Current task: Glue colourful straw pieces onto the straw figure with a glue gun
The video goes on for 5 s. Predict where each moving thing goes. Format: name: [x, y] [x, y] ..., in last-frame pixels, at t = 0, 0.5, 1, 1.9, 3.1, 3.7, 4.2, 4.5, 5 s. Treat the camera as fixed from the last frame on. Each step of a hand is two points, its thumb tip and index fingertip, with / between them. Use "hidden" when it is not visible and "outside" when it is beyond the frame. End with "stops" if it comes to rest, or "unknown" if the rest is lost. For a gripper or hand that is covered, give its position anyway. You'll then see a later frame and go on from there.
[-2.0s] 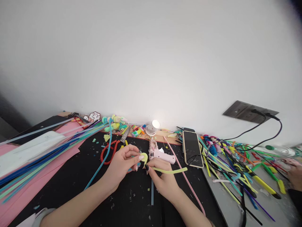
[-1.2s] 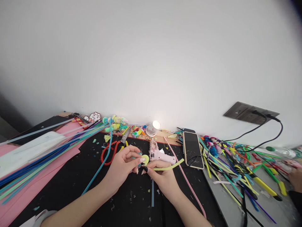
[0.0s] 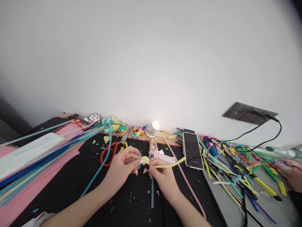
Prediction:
yellow pipe cleaner with coiled end: [161, 166] [161, 167] [161, 166] [162, 165] [168, 162] [166, 163] [160, 166] stops
blue, green and yellow striped pipe cleaner piece: hidden hidden hidden hidden [136, 156] [139, 155] [141, 161] stops
left hand: [147, 159]/[139, 155] [147, 160]/[140, 156] [149, 161]/[141, 157] [148, 162]/[143, 157] [133, 157]/[138, 151] [136, 157]/[141, 152] [138, 160]/[144, 160] [140, 160]/[144, 162] [140, 160]/[144, 163]
right hand: [146, 165]/[145, 171] [145, 165]/[145, 171] [146, 163]/[145, 170] [146, 163]/[146, 166] [153, 158]/[153, 164] [151, 160]/[152, 167] [147, 166]/[151, 171] stops

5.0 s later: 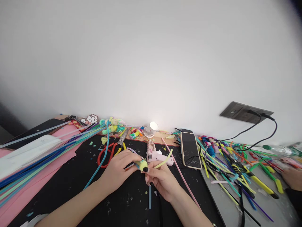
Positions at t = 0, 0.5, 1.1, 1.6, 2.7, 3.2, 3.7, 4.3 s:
yellow pipe cleaner with coiled end: [157, 166] [162, 164] [158, 167] [156, 160] [152, 157] stops
blue, green and yellow striped pipe cleaner piece: [137, 164] [132, 154] stops
left hand: [137, 161]/[141, 164] [131, 154]/[134, 147] [138, 164]/[144, 163] [142, 164]/[142, 162] [144, 168]/[141, 166] [144, 168]/[142, 168] [145, 170]/[143, 167] [145, 171]/[143, 171]
right hand: [144, 169]/[148, 172] [146, 163]/[149, 169] [143, 169]/[144, 173] [145, 162]/[145, 171] [146, 162]/[148, 173] [146, 162]/[148, 173] [147, 160]/[152, 174] [147, 160]/[153, 174]

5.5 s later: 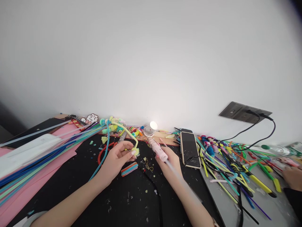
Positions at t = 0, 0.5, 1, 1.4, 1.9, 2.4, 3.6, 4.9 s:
yellow pipe cleaner with coiled end: [134, 137] [133, 137] [133, 137] [133, 137] [132, 136] [131, 136] [158, 157] [158, 164]
pink glue gun: [159, 150] [159, 152] [159, 152] [159, 152] [159, 152] [158, 153] [150, 156] [150, 156]
left hand: [138, 151]/[133, 148] [137, 150]/[133, 148] [137, 151]/[133, 148] [137, 150]/[133, 148] [135, 148]/[132, 146] [135, 147]/[131, 145] [141, 167]/[146, 172] [140, 159]/[139, 155]
right hand: [158, 155]/[155, 150] [153, 157]/[151, 150] [152, 157]/[149, 150] [152, 156]/[149, 150] [153, 157]/[150, 149] [152, 158]/[149, 152] [156, 162]/[156, 166] [148, 165]/[148, 172]

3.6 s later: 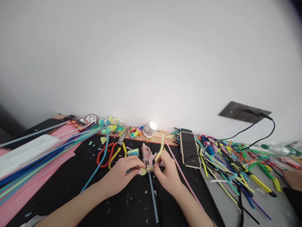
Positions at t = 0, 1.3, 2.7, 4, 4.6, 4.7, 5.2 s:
yellow pipe cleaner with coiled end: [157, 158] [157, 165] [158, 168] [158, 170] stops
left hand: [140, 167]/[145, 173] [140, 160]/[138, 155] stops
right hand: [155, 163]/[156, 167] [148, 165]/[148, 173] [145, 166]/[142, 175] [145, 167]/[140, 175] stops

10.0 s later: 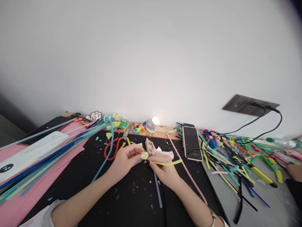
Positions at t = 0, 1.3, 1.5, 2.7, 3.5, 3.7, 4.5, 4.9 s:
yellow pipe cleaner with coiled end: [160, 163] [160, 163] [160, 163] [160, 163] [161, 162] [161, 155] [164, 151] [164, 151]
left hand: [146, 155]/[144, 153] [146, 155]/[144, 152] [146, 155]/[144, 152] [146, 155]/[144, 153] [146, 154]/[144, 152] [147, 155]/[145, 154] [144, 152]/[147, 149] [141, 150]/[144, 149]
right hand: [149, 160]/[144, 164] [150, 160]/[144, 165] [149, 160]/[144, 165] [149, 160]/[143, 164] [150, 158]/[145, 162] [151, 156]/[149, 164] [156, 151]/[156, 162] [156, 150]/[158, 162]

